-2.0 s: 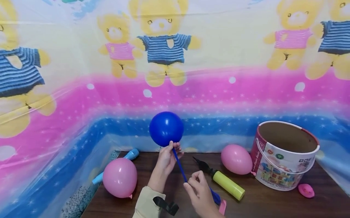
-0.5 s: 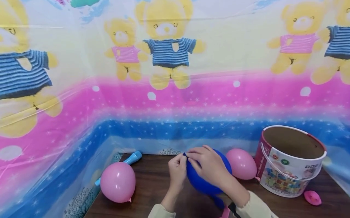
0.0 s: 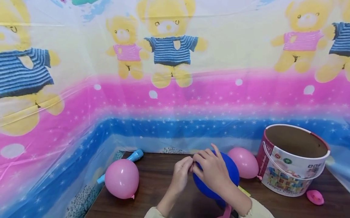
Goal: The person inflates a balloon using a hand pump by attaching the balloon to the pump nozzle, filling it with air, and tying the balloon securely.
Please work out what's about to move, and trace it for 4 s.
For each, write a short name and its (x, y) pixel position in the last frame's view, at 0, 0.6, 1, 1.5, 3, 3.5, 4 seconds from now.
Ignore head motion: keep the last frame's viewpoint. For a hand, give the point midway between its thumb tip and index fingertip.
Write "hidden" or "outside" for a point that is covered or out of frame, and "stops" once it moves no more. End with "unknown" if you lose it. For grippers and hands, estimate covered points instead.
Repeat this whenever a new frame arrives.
blue balloon: (217, 176) (204, 204) (222, 198) (218, 192) (213, 163) (190, 147) (204, 152)
left hand: (187, 161) (187, 167) (191, 166) (193, 165) (210, 159) (206, 160) (196, 161)
right hand: (189, 160) (190, 177) (195, 172) (196, 171) (207, 150) (205, 147) (216, 142)

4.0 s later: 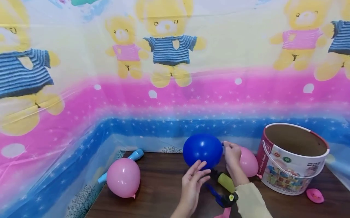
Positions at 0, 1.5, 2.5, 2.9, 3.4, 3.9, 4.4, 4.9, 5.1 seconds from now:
blue balloon: (202, 151) (201, 191) (161, 171) (174, 155) stops
blue balloon: (216, 196) (216, 196) (216, 196) (216, 196) (216, 196) (216, 197) (198, 180) (189, 172) (191, 172)
yellow hand pump with black nozzle: (224, 181) (224, 181) (224, 181) (228, 184) (227, 185) (226, 183) (236, 177) stops
left hand: (196, 160) (198, 160) (170, 157) (193, 178) (201, 181) (202, 184) (195, 171) (189, 166) (188, 167)
right hand: (216, 141) (199, 148) (223, 172) (226, 177) (228, 181) (227, 181) (238, 173) stops

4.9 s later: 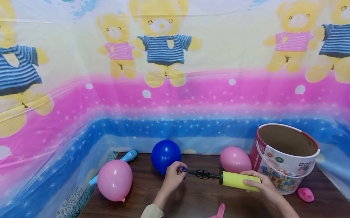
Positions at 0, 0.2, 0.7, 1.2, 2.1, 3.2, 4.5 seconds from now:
blue balloon: (183, 173) (185, 173) (185, 177) (184, 177) hidden hidden (136, 138)
yellow hand pump with black nozzle: (231, 179) (231, 179) (232, 178) (230, 178) (221, 177) (204, 180) (181, 172)
left hand: (183, 167) (182, 168) (181, 170) (181, 170) (181, 173) (169, 151) (142, 144)
right hand: (235, 173) (234, 172) (236, 171) (234, 170) (224, 168) (208, 175) (186, 167)

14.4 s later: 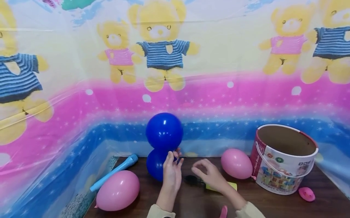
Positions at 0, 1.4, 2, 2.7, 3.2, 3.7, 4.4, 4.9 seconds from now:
blue balloon: (164, 131) (175, 133) (199, 147) (206, 166) (205, 167) (196, 159) (209, 201) (213, 190)
left hand: (169, 151) (169, 151) (189, 166) (180, 165) (186, 171) (187, 171) (189, 178) (190, 178)
right hand: (190, 165) (178, 178) (194, 157) (183, 162) (184, 166) (184, 164) (191, 178) (192, 175)

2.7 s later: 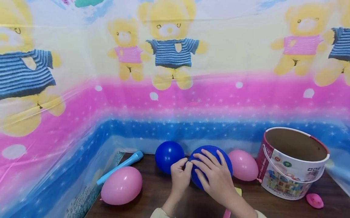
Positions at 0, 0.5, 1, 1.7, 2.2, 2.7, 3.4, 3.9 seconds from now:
blue balloon: (211, 167) (210, 168) (201, 159) (214, 201) (218, 191) (206, 180) (210, 195) (216, 195)
left hand: (186, 164) (191, 170) (192, 171) (194, 178) (195, 177) (193, 171) (192, 168) (195, 169)
right hand: (189, 161) (189, 165) (189, 164) (196, 178) (197, 175) (194, 170) (196, 170) (197, 171)

